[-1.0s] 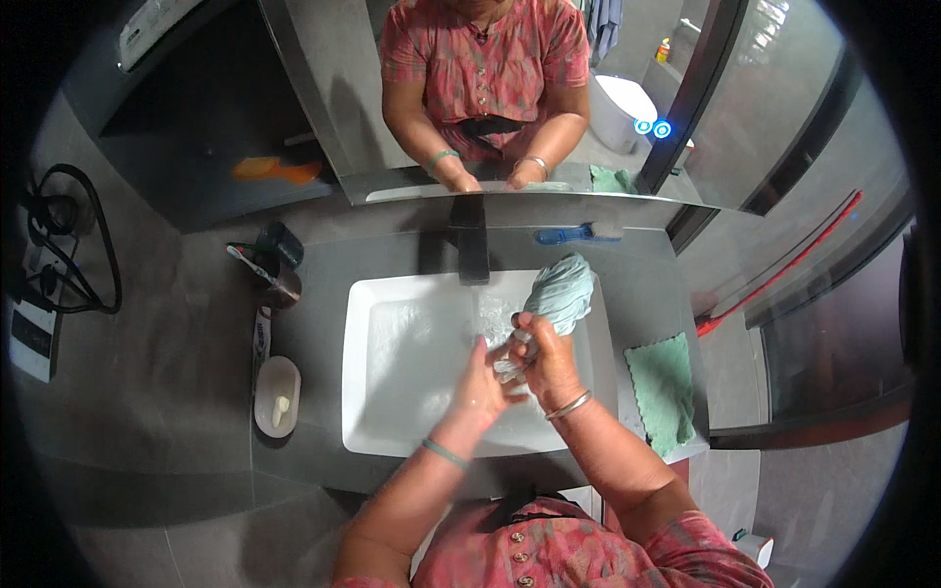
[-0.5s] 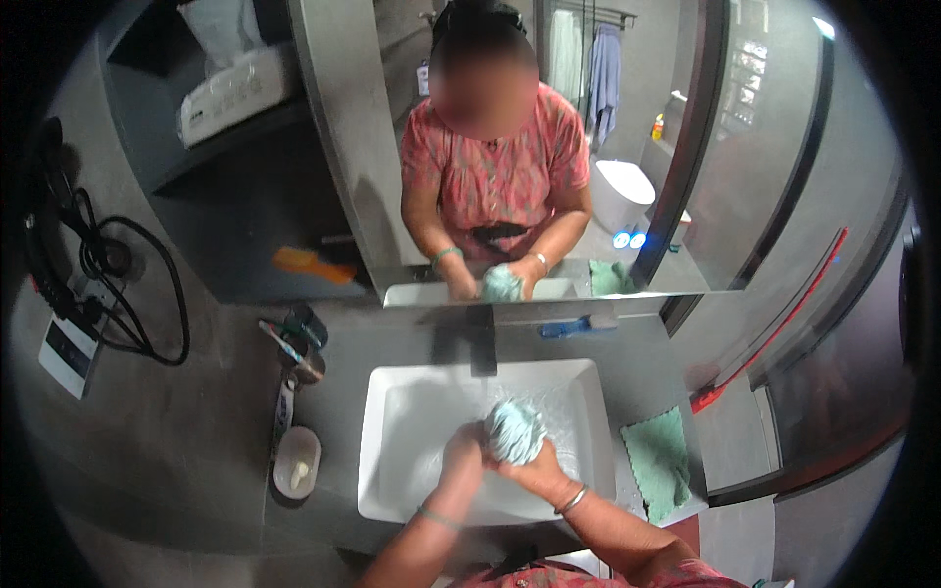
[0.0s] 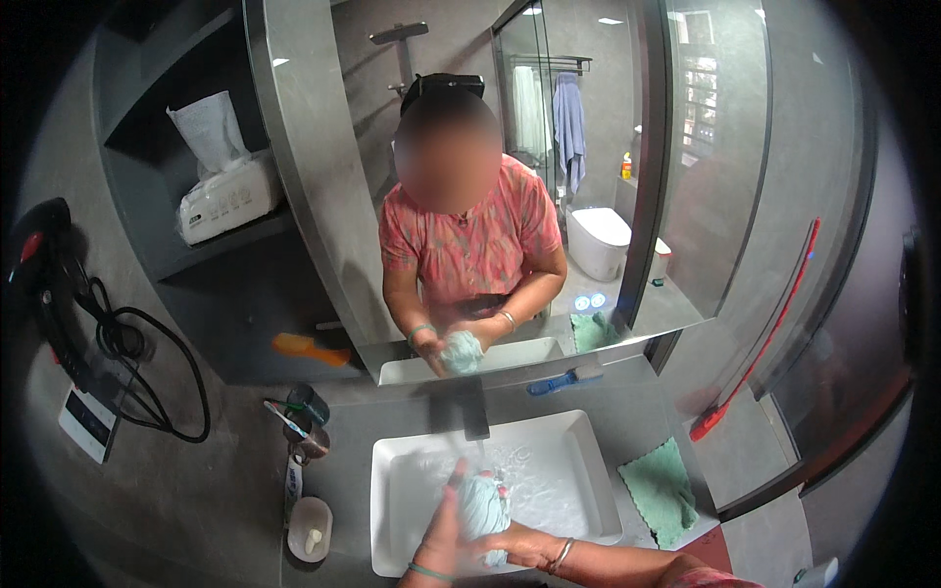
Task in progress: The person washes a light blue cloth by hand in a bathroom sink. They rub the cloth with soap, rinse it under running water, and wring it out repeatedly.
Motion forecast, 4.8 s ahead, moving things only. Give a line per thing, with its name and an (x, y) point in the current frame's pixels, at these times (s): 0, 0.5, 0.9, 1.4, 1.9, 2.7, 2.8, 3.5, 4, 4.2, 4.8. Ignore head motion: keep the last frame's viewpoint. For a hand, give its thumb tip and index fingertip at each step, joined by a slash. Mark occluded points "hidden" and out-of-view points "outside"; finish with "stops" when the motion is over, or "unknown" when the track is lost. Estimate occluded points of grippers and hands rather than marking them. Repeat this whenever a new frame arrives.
light blue cloth: (484, 507) (477, 513) (481, 512) (483, 501) (484, 510) (511, 510) (510, 510) (514, 530) (524, 516) (512, 500) (514, 503)
left hand: (451, 485)/(472, 467) (466, 493)/(476, 481) (474, 503)/(488, 482) (500, 488)/(491, 488) (452, 491)/(487, 459) (519, 482)/(521, 493) (520, 481)/(521, 491) (526, 496)/(532, 496) (535, 474)/(533, 486) (519, 464)/(515, 474) (510, 472)/(510, 479)
right hand: (473, 543)/(461, 533) (471, 546)/(460, 537) (483, 548)/(468, 537) (473, 540)/(476, 530) (485, 535)/(464, 537) (487, 537)/(495, 531) (488, 535)/(496, 529) (509, 545)/(500, 553) (515, 544)/(509, 539) (505, 532)/(505, 529) (504, 530)/(508, 521)

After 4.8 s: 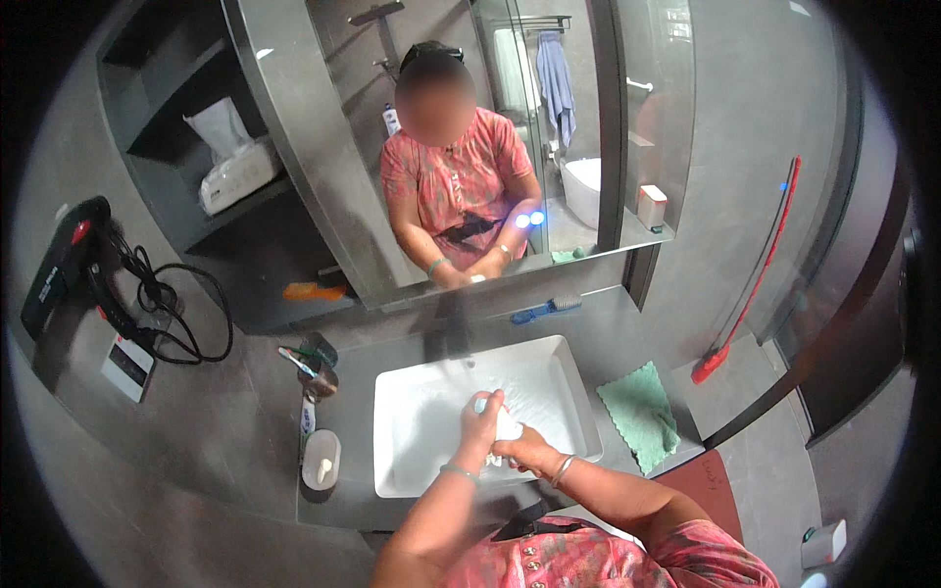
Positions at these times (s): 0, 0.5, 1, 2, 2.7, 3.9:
light blue cloth: (501, 425) (647, 427) (675, 473) (667, 472) (661, 472) (638, 404)
left hand: (497, 396)/(498, 403) (463, 328)/(445, 310) (489, 406)/(488, 405) (484, 419)/(481, 407) (496, 426)/(484, 409) (478, 464)/(476, 444)
right hand: (490, 447)/(497, 442) (634, 458)/(634, 458) (659, 502)/(657, 496) (655, 495)/(648, 504) (651, 494)/(647, 493) (636, 422)/(661, 368)

